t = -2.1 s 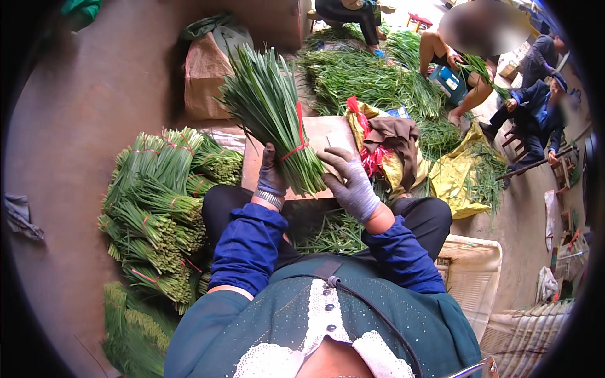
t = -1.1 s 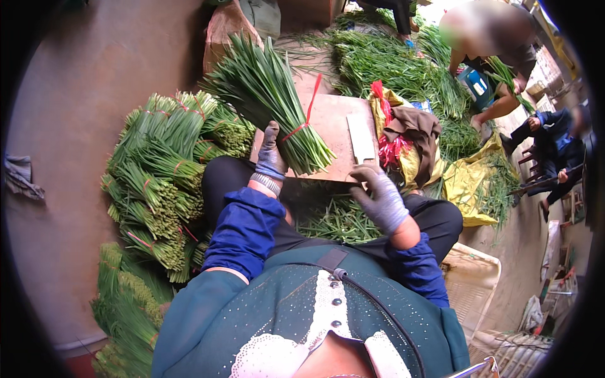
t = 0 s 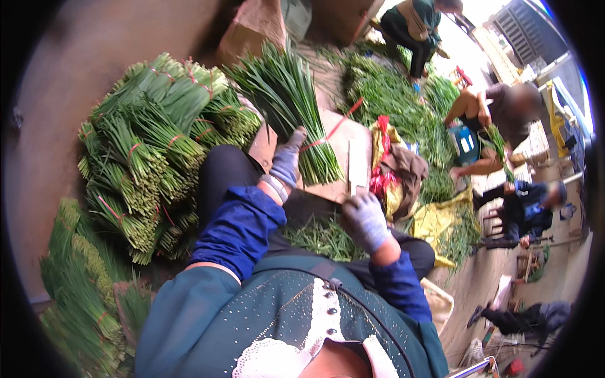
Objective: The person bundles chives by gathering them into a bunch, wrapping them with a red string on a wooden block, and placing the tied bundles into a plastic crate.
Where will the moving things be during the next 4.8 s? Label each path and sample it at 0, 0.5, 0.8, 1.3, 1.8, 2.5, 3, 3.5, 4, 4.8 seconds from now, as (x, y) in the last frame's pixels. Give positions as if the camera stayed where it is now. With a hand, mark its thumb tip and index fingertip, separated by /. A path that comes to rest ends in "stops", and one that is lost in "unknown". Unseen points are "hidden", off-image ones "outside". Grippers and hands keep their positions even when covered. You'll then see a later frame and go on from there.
chive bundle tied with red string: (295, 113) (343, 132) (349, 187) (392, 181) (301, 101) (168, 107) (169, 106) (174, 100) stops
left hand: (301, 131)/(304, 132) (335, 150)/(332, 155) (284, 119)/(296, 124) (358, 200)/(353, 199) (304, 105)/(315, 94) (165, 95)/(139, 80) (199, 72)/(192, 63) (413, 266)/(437, 264) (398, 253)/(407, 242) (366, 174)/(365, 170)
right hand: (345, 221)/(345, 211) (339, 200)/(354, 173) (370, 243)/(362, 223) (394, 230)/(383, 224) (355, 212)/(360, 172) (351, 201)/(349, 195) (342, 199)/(341, 193) (353, 223)/(355, 212) (398, 216)/(398, 208) (384, 153)/(384, 155)

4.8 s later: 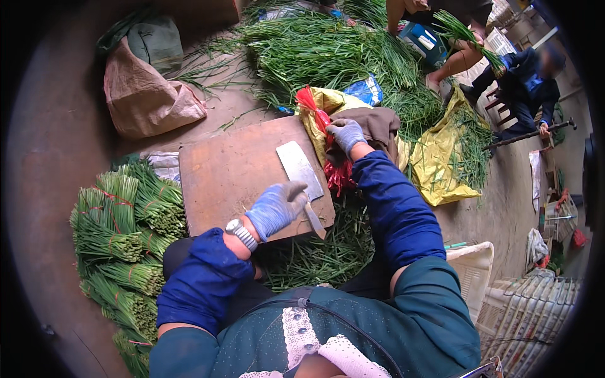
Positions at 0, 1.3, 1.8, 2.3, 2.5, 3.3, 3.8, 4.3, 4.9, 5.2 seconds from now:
cleaver with wooden handle: (302, 177) (302, 177) (302, 177) (302, 177) (299, 178) (275, 164) (296, 177) stops
loose red string: hidden (357, 149) (302, 193) (259, 185) (256, 183) (259, 188) (257, 188) (246, 197) stops
untied bunch of chives: hidden hidden hidden hidden hidden hidden hidden (423, 313) (406, 296) (402, 289)
left hand: (304, 199)/(304, 187) (297, 139)/(300, 131) (290, 202)/(287, 170) (237, 192)/(239, 192) (239, 193)/(240, 191) (246, 193)/(249, 185) (252, 201)/(243, 180) (302, 192)/(300, 166) (435, 265)/(440, 239) (420, 267)/(429, 247)
right hand: (326, 130)/(329, 129) (384, 165)/(379, 166) (318, 178)/(312, 180) (304, 175)/(305, 175) (310, 197)/(322, 189) (291, 196)/(299, 192) (302, 216)/(317, 202) (451, 295)/(453, 290) (399, 280)/(422, 269) (393, 264)/(413, 255)

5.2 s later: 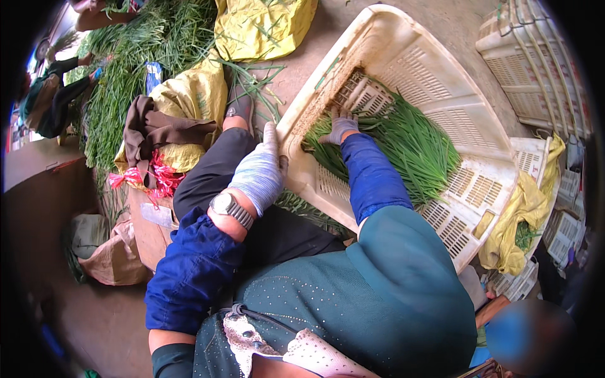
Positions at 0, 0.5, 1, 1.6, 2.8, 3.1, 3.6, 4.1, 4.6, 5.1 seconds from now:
untied bunch of chives: (369, 144) (369, 148) (371, 153) (371, 160) (129, 199) (124, 251) (107, 252) (129, 243) (128, 246) (146, 282)
left hand: (280, 158)/(267, 127) (279, 155)/(269, 125) (278, 156)/(269, 125) (276, 149)/(269, 130) (160, 254)/(177, 249) (161, 267)/(167, 257) (173, 282)/(132, 275) (159, 258)/(138, 251) (167, 281)/(146, 261) (145, 285)/(144, 281)
right hand: (321, 140)/(336, 106) (313, 146)/(317, 135) (311, 158)/(314, 145) (310, 161)/(306, 146) (219, 299)/(200, 308) (209, 311)/(192, 326) (159, 278)/(141, 260) (160, 274)/(143, 250) (155, 268)/(146, 256) (180, 293)/(164, 277)

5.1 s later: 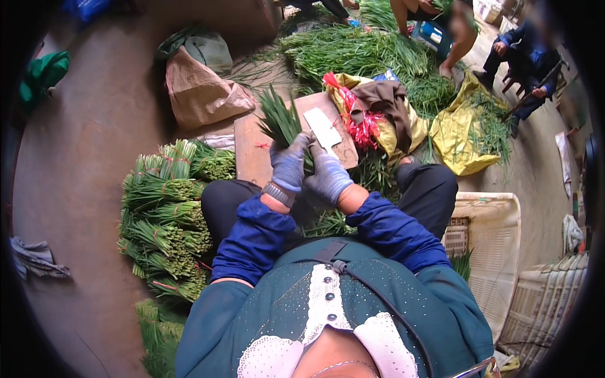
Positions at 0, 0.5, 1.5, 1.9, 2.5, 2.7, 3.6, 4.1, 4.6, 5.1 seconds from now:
untied bunch of chives: (288, 132) (274, 140) (266, 147) (254, 145) (252, 147) (254, 148) (252, 153) (252, 153) (258, 148) (255, 140)
left hand: (307, 133)/(305, 131) (269, 125)/(273, 125) (212, 128)/(212, 122) (218, 127)/(216, 121) (196, 135)/(196, 127) (201, 136)/(202, 128) (193, 136)/(197, 129) (197, 136)/(201, 131) (200, 134)/(205, 127) (201, 133)/(210, 124)
right hand: (303, 175)/(309, 153) (316, 167)/(320, 130) (359, 146)/(356, 147) (327, 163)/(329, 159) (356, 177)/(355, 171) (333, 154)/(329, 148) (357, 190)/(356, 177) (364, 144)/(357, 148) (339, 138)/(336, 140) (333, 147)/(338, 137)

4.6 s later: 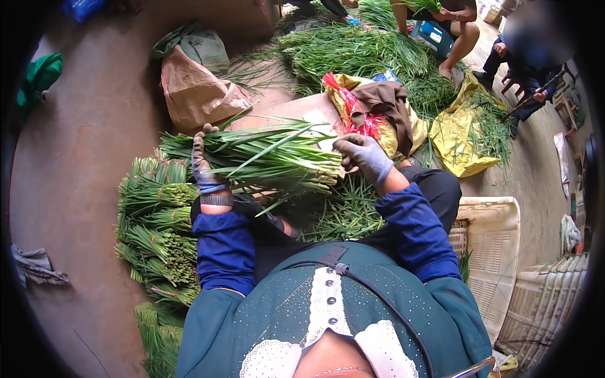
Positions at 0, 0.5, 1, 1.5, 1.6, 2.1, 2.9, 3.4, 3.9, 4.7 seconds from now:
untied bunch of chives: (255, 156) (252, 148) (251, 149) (258, 143) (258, 145) (247, 148) (246, 149) (261, 148) (246, 139) (246, 145)
left hand: (195, 141)/(199, 133) (196, 140)/(204, 130) (194, 141)/(203, 134) (209, 135)/(217, 124) (209, 135)/(217, 125) (192, 142)/(200, 133) (192, 143)/(199, 133) (205, 141)/(212, 134) (195, 146)/(206, 135) (187, 146)/(194, 136)
right hand: (340, 144)/(337, 146) (334, 155)/(339, 144) (355, 157)/(354, 160) (319, 149)/(321, 150) (323, 150)/(324, 153) (361, 196)/(359, 189) (349, 184)/(351, 173) (326, 151)/(323, 145) (368, 208)/(367, 205) (372, 192)/(377, 185)

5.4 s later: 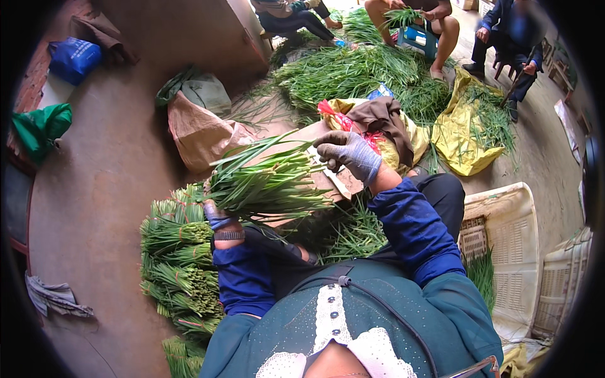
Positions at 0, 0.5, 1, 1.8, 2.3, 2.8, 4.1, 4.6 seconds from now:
untied bunch of chives: (260, 182) (264, 184) (262, 183) (269, 178) (264, 175) (262, 185) (258, 154) (261, 133)
left hand: (208, 183)/(218, 175) (210, 183)/(217, 175) (210, 185)/(219, 176) (215, 181)/(224, 173) (212, 185)/(221, 176) (217, 179)/(224, 173) (197, 163)/(208, 151) (188, 137)/(202, 125)
right hand: (319, 147)/(317, 148) (331, 149)/(328, 150) (342, 168)/(339, 166) (322, 171)/(320, 166) (350, 196)/(349, 178) (331, 180)/(332, 180) (342, 197)/(343, 160) (326, 185)/(327, 177)

